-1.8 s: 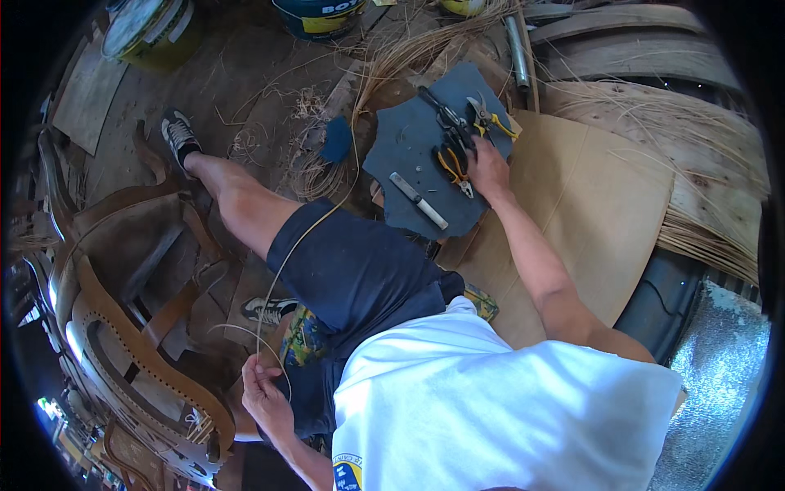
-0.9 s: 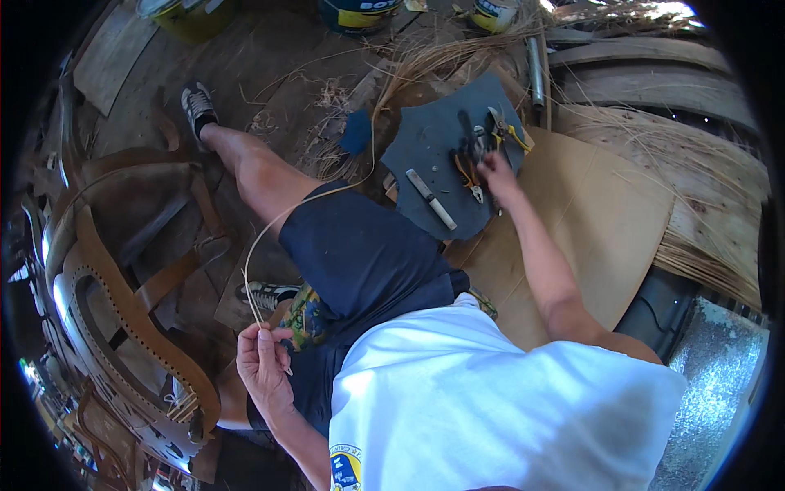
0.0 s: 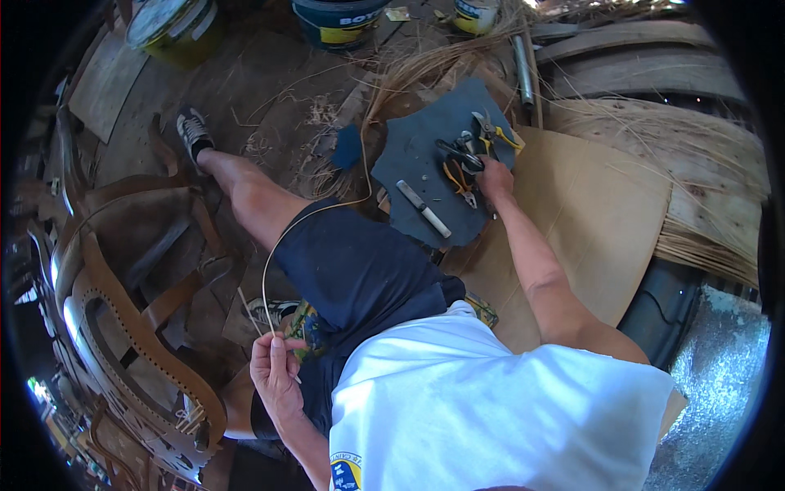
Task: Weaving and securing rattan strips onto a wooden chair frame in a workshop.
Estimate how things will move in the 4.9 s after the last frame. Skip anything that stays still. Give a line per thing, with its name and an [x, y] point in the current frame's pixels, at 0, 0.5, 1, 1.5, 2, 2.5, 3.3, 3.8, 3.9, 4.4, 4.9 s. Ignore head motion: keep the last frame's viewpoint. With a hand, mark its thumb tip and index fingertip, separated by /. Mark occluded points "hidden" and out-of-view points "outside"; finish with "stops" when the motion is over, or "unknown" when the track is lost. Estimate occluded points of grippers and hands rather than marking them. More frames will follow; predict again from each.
long thin rattan strip: [288, 228] [220, 258] [257, 196] [282, 230] [268, 243] [295, 260] [290, 262] [285, 244] [286, 246] [280, 264] [305, 298]
black metal spokeshave: [467, 160] [458, 149] [316, 214] [294, 259] [274, 292] [273, 283] [268, 283] [268, 295] [271, 297] [266, 293] [288, 164]
left hand: [274, 339]/[279, 335] [239, 295]/[246, 287] [294, 226]/[304, 228] [298, 263]/[302, 266] [286, 290]/[296, 279] [296, 298]/[301, 294] [294, 304]/[300, 302] [293, 297]/[299, 293] [294, 297]/[299, 294] [290, 302]/[294, 315] [309, 407]/[314, 418]
right hand: [479, 173]/[477, 156] [445, 158]/[443, 163] [320, 222]/[320, 204] [319, 238]/[324, 236] [300, 271]/[300, 265] [294, 266]/[301, 259] [289, 261]/[300, 263] [292, 278]/[303, 280] [289, 280]/[303, 281] [276, 271]/[298, 275] [299, 138]/[323, 143]

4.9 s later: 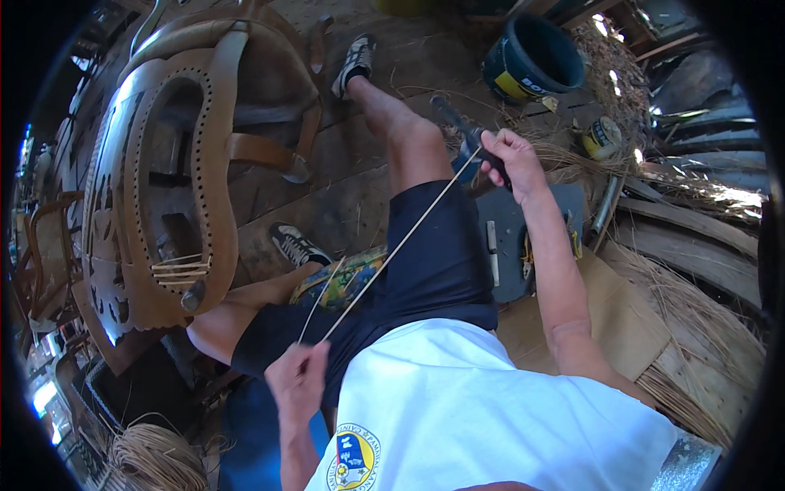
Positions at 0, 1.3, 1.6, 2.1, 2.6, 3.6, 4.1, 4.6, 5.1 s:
long thin rattan strip: [399, 247] [391, 256] [381, 273] [404, 197] [390, 245] [394, 225] [338, 263] [430, 222] [383, 281]
black metal spokeshave: [476, 142] [435, 175] [466, 141] [386, 213] [457, 138] [423, 161] [456, 141] [422, 189] [388, 249]
left hand: [323, 345]/[316, 360] [334, 350]/[327, 356] [274, 426]/[273, 431] [374, 234]/[365, 225] [323, 350]/[317, 354] [360, 291]/[351, 303] [325, 286]/[320, 286] [415, 234]/[414, 233] [367, 261]/[374, 242]
right hand: [484, 133]/[496, 151] [444, 163]/[454, 179] [473, 131]/[483, 148] [388, 210]/[402, 224] [465, 125]/[473, 142] [430, 152]/[438, 166] [467, 136]/[467, 149] [436, 188]/[448, 191] [393, 263]/[403, 234]

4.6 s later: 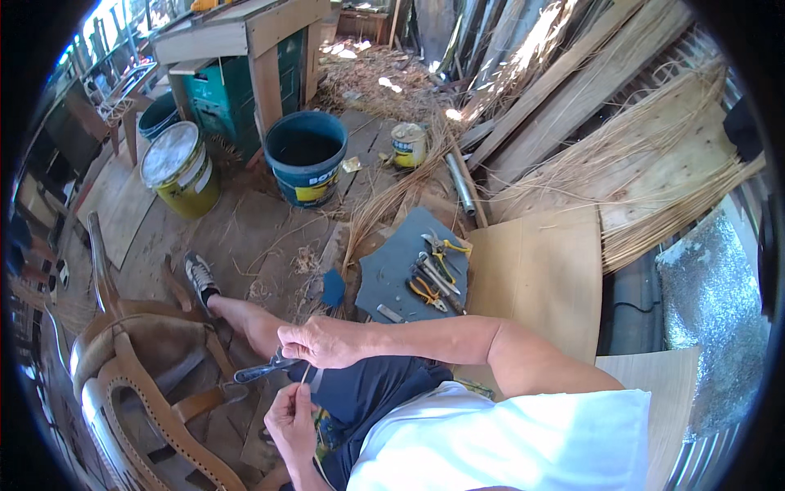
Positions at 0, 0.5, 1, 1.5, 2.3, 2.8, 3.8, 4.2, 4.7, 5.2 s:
long thin rattan strip: [305, 374] [327, 425] [339, 434] [311, 380] [312, 429] [317, 462] [293, 320] [286, 394] [290, 407] [273, 408]
black metal spokeshave: [280, 362] [307, 407] [290, 373] [276, 340] [273, 394] [271, 385] [268, 361] [242, 304] [228, 198] [301, 144]
left hand: [304, 389]/[306, 388] [307, 421]/[302, 406] [278, 440]/[279, 438] [324, 418]/[317, 405] [322, 455]/[325, 449] outside [264, 449]/[242, 431] [309, 466]/[312, 464] outside [297, 454]/[304, 451]
right hand: [286, 354]/[296, 347] [318, 412]/[306, 390] [326, 433]/[310, 411] [274, 333]/[281, 332] [270, 385]/[281, 381] [264, 377]/[278, 376] [280, 340]/[280, 357] [241, 291]/[242, 307] [227, 190]/[226, 201] [295, 138]/[305, 144]

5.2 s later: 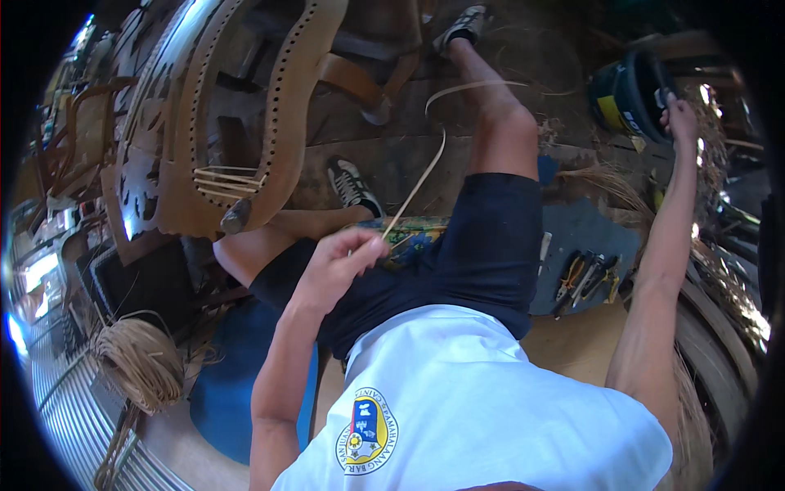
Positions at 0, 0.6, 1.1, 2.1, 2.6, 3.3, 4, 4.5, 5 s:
long thin rattan strip: [420, 182] [465, 199] [444, 194] [414, 207] [402, 226] [412, 214] [413, 164] [400, 220] [426, 178]
black metal spokeshave: [664, 101] [449, 214] [402, 217] [441, 159] [433, 172] [487, 109] [394, 201] [496, 90] [436, 156]
left hand: [377, 241]/[381, 244] [439, 238]/[435, 241] [402, 256]/[401, 253] [375, 258]/[373, 257] [334, 325]/[312, 293] [323, 349]/[323, 359] [391, 230]/[395, 234] [302, 360]/[297, 373] [392, 230]/[378, 201]
right hand: [668, 94]/[665, 104] [476, 217]/[475, 225] [418, 216]/[420, 225] [441, 149]/[453, 171] [441, 160]/[453, 183] [488, 100]/[496, 119] [399, 195]/[416, 212] [498, 80]/[503, 99] [441, 145]/[455, 168]

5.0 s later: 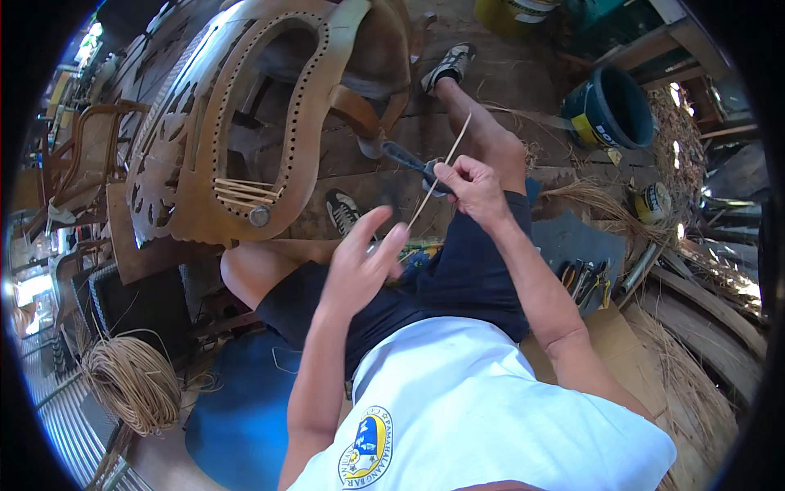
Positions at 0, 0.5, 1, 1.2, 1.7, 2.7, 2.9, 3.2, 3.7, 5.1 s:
long thin rattan strip: [427, 196] [436, 208] [331, 267] [332, 201] [348, 210] [380, 288] [384, 283] [383, 285] [416, 260] [426, 260]
black metal spokeshave: [435, 176] [494, 128] [592, 137] [568, 256] [549, 274] stops
left hand: [401, 237]/[386, 216] [369, 300]/[362, 310] [264, 410]/[266, 420] [295, 357]/[298, 366] [336, 269]/[346, 275] [293, 329]/[290, 335] [297, 326]/[294, 333] [296, 330]/[292, 336] [257, 348]/[254, 356] [262, 351]/[259, 348]
right hand: [440, 166]/[452, 187] [496, 119]/[498, 135] [595, 134]/[594, 151] [574, 249]/[568, 259] [573, 286]/[574, 288] [497, 227]/[503, 232] [499, 226]/[503, 228] [492, 225]/[497, 225] [570, 171]/[576, 172] [630, 158]/[635, 154]

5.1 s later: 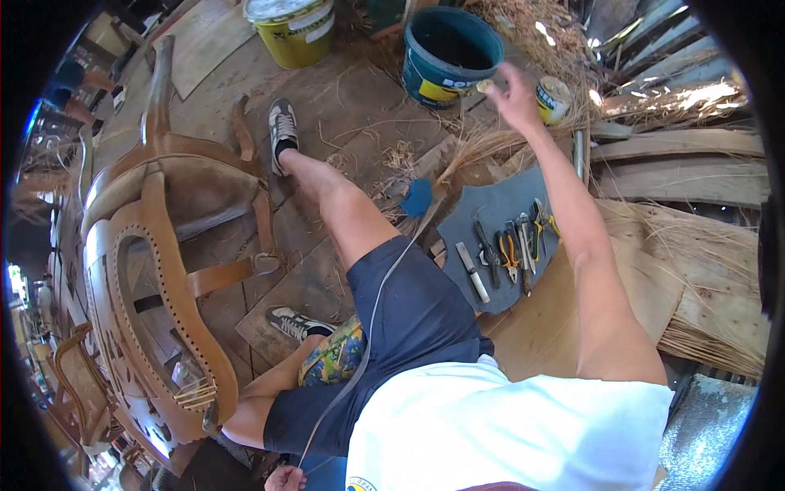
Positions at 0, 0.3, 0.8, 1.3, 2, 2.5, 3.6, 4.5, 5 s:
long thin rattan strip: [372, 322] [366, 320] [367, 327] [232, 330] [302, 196] [369, 240] [261, 452] [269, 414] [285, 374]
small blue cloth pad: [417, 198] [417, 198] [408, 186] [465, 169] [463, 181] [496, 99] [434, 195] [421, 213] [406, 234]
left hand: [298, 474]/[295, 471] [292, 450]/[296, 457] [323, 471]/[324, 473] [227, 56]/[223, 64] [433, 168]/[431, 185] [273, 378]/[265, 390] outside [248, 468]/[250, 466] [253, 466]/[258, 473]
right hand: [488, 93]/[491, 83] [472, 167]/[471, 163] [418, 198]/[416, 182] [498, 166]/[450, 156] [456, 185]/[432, 154] [497, 87]/[488, 87] [440, 210]/[443, 174] [313, 305]/[318, 308] [384, 164]/[391, 156]

